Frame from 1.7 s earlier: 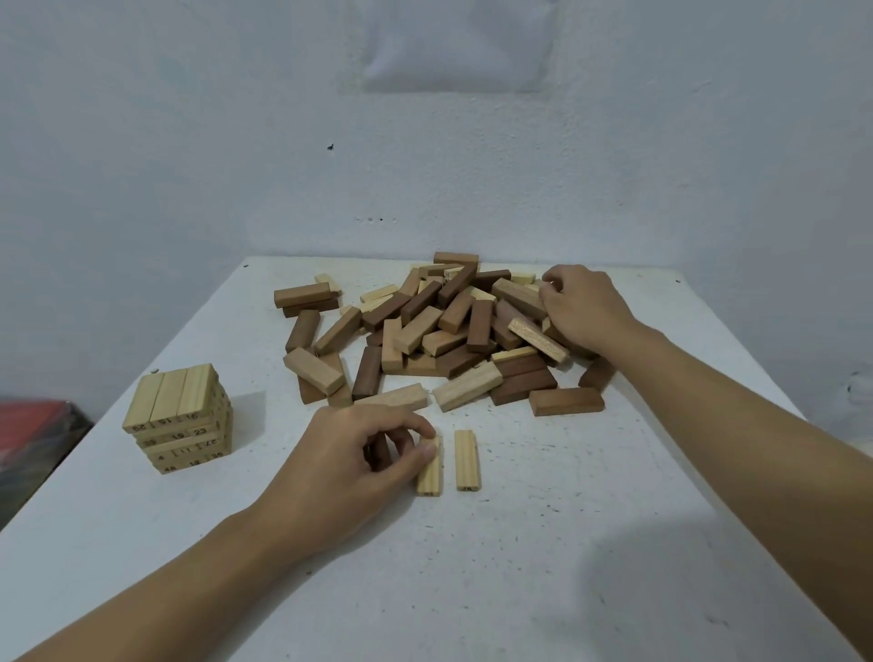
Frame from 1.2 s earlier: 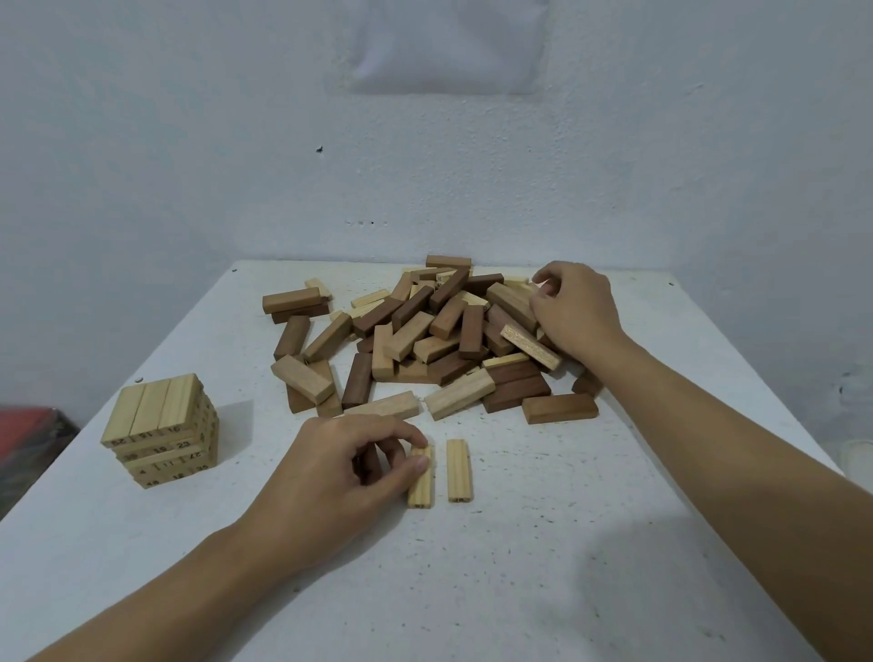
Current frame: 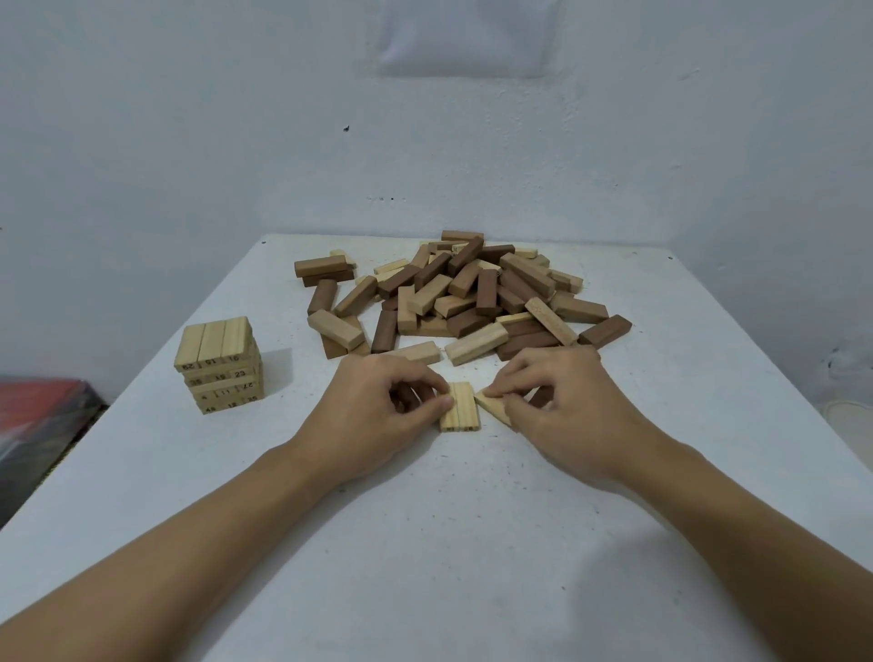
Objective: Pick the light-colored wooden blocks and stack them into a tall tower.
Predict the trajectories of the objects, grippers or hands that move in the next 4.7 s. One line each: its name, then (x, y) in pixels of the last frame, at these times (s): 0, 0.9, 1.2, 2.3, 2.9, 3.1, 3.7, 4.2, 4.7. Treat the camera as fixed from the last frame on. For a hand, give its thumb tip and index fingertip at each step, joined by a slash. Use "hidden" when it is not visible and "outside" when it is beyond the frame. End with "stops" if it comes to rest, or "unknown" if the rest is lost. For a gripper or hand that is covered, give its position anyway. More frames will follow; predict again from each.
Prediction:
light wooden block: (447, 411) (458, 391) (460, 393) (451, 393) (447, 392) (446, 391) (453, 395) (422, 372) (204, 307)
light wooden block: (465, 405) (459, 410) (463, 410) (461, 406) (458, 405) (457, 404) (454, 409) (424, 389) (209, 323)
light wooden block: (494, 407) (468, 424) (455, 428) (461, 423) (457, 420) (458, 419) (456, 425) (424, 406) (211, 340)
left hand: (449, 396)/(451, 389) (483, 431)/(470, 399) (466, 435)/(463, 400) (461, 433)/(464, 413) (459, 429)/(458, 405) (460, 429)/(459, 405) (460, 439)/(456, 400) (428, 429)/(422, 385) (197, 360)/(207, 315)
right hand: (507, 394)/(480, 394) (466, 434)/(465, 399) (468, 434)/(459, 373) (474, 421)/(463, 372) (482, 423)/(458, 385) (485, 424)/(457, 383) (474, 434)/(463, 388) (443, 414)/(435, 379) (236, 342)/(237, 316)

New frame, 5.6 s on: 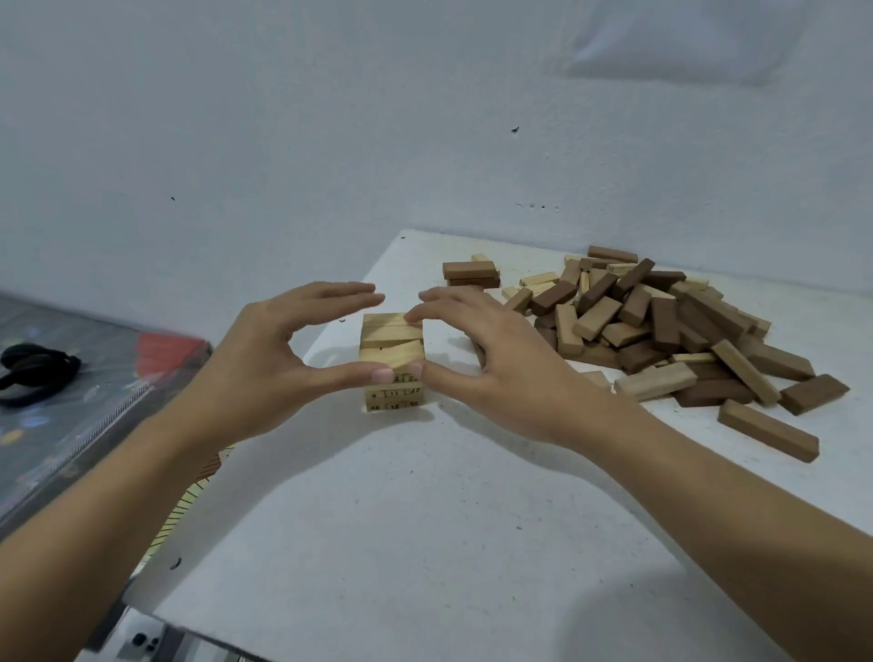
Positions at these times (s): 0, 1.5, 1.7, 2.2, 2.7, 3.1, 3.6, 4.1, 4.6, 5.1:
left hand: (391, 372)/(387, 302) (349, 349)/(376, 310) (350, 350)/(374, 314) (367, 364)/(378, 315) (369, 364)/(381, 315) (369, 363)/(381, 314) (365, 360)/(385, 310) (368, 361)/(392, 320) (371, 363)/(386, 322) (369, 361)/(393, 327)
right hand: (413, 362)/(407, 319) (410, 350)/(410, 341) (410, 350)/(410, 345) (423, 344)/(428, 299) (417, 358)/(426, 304) (420, 354)/(427, 307) stops

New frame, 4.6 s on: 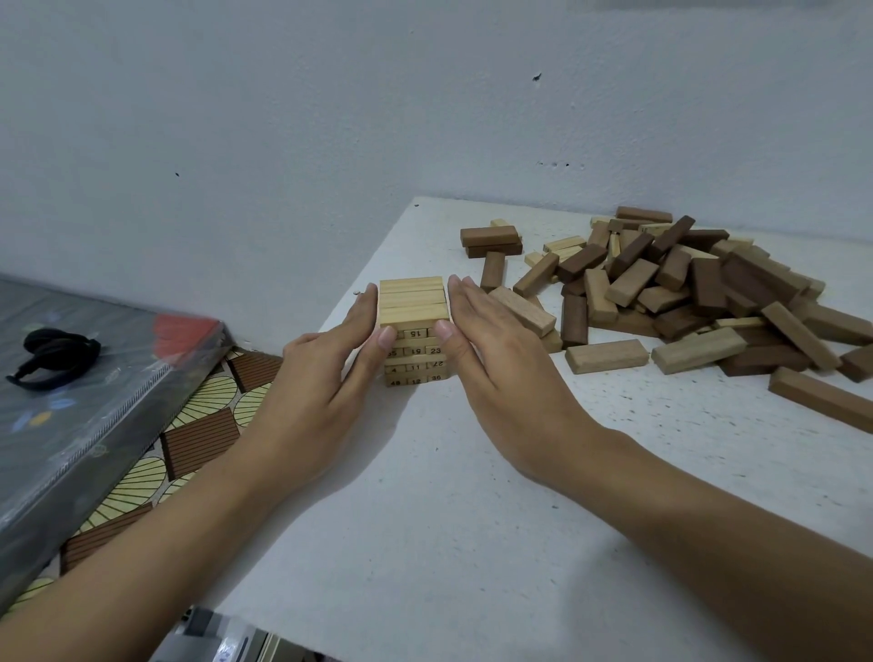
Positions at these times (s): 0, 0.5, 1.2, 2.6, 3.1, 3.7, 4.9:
left hand: (391, 335)/(404, 292) (388, 333)/(411, 297) (397, 343)/(411, 298) (386, 336)/(391, 280) (390, 334)/(400, 291) (394, 346)/(403, 303) (384, 325)/(385, 270)

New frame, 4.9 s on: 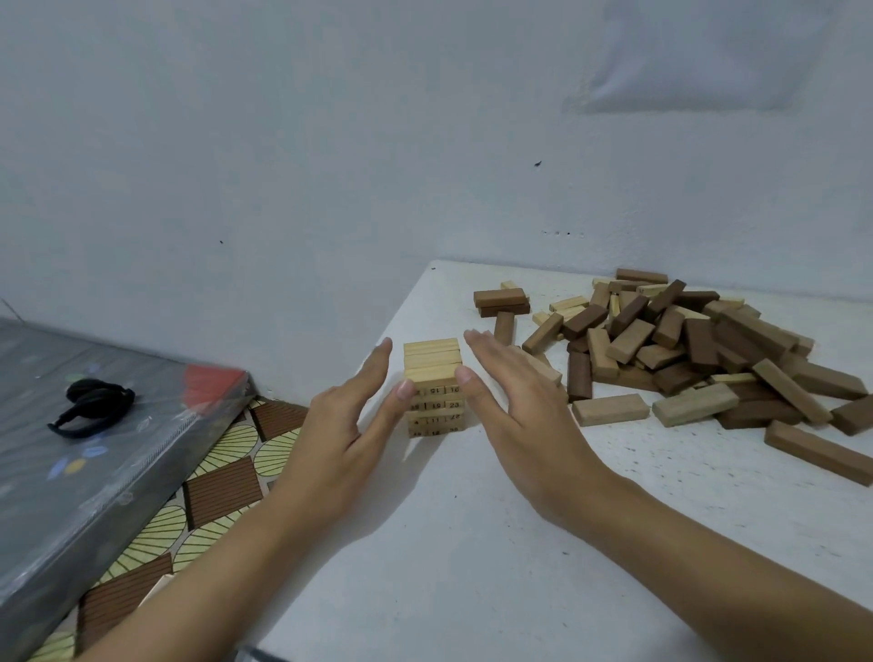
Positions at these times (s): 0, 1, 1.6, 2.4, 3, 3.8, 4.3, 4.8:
left hand: (410, 384)/(411, 336) (411, 389)/(409, 336) (418, 389)/(408, 325) (520, 291)/(525, 273) (522, 287)/(529, 293) (505, 289)/(506, 286) (520, 277)/(516, 277) (515, 276)/(513, 277)
right hand: (463, 367)/(464, 326) (457, 377)/(461, 334) (464, 367)/(467, 323) (579, 277)/(564, 284) (570, 305)/(556, 299) (566, 318)/(556, 307) (553, 320)/(554, 305) (551, 315)/(547, 300)

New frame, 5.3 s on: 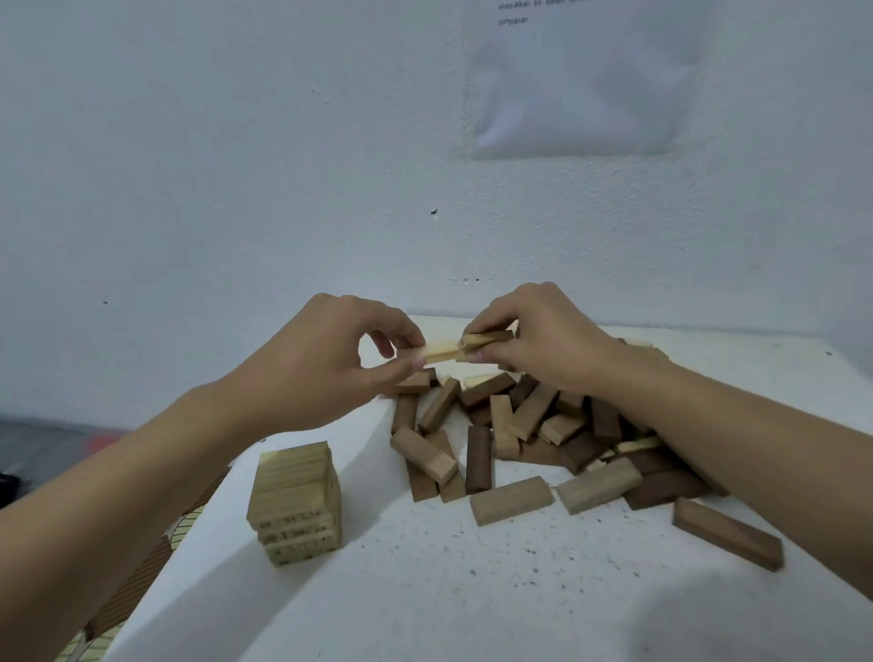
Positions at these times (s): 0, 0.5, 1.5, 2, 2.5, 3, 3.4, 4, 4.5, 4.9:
light wooden block: (438, 351) (528, 594) (587, 637) (595, 646) (594, 629) (594, 634) (564, 643) (258, 506) (257, 475) (261, 484)
light wooden block: (480, 355) (615, 603) (628, 629) (625, 636) (619, 628) (618, 631) (591, 639) (294, 495) (291, 467) (295, 471)
light wooden block: (486, 338) (613, 549) (631, 579) (647, 624) (642, 622) (642, 628) (618, 635) (321, 494) (311, 466) (310, 471)
left hand: (425, 356)/(427, 354) (543, 618)/(520, 612) outside/(583, 610) outside/(594, 602) outside/(590, 565) outside/(596, 581) outside/(567, 589) (269, 567)/(298, 465) (262, 518)/(292, 446) (242, 539)/(266, 414)
right hand: (468, 359)/(462, 346) (587, 557)/(576, 560) (610, 576)/(599, 535) (619, 583)/(616, 555) outside/(602, 565) outside/(591, 579) outside/(570, 602) (294, 552)/(295, 456) (291, 505)/(291, 432) (292, 508)/(311, 398)

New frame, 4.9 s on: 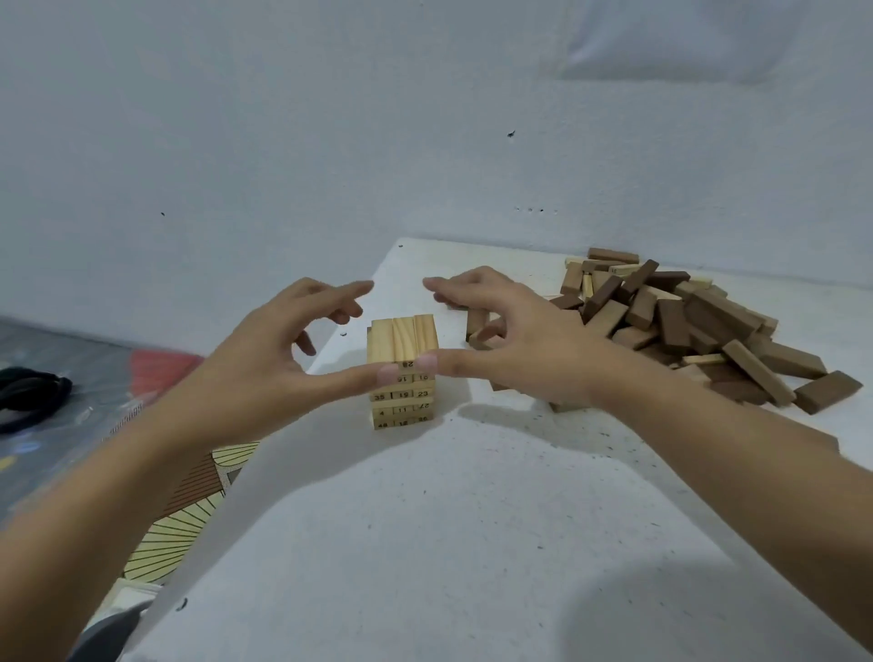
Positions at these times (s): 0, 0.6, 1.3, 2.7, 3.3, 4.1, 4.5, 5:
left hand: (384, 372)/(381, 287) (382, 387)/(372, 324) (375, 386)/(383, 333) (378, 386)/(379, 327) (351, 375)/(353, 307) (527, 291)/(535, 305) (531, 304)/(531, 308) (531, 291)/(550, 300)
right hand: (420, 357)/(420, 278) (428, 360)/(432, 313) (423, 357)/(420, 316) (425, 360)/(421, 316) (435, 350)/(442, 298) (654, 285)/(625, 283) (588, 289)/(562, 276) (595, 306)/(575, 325)

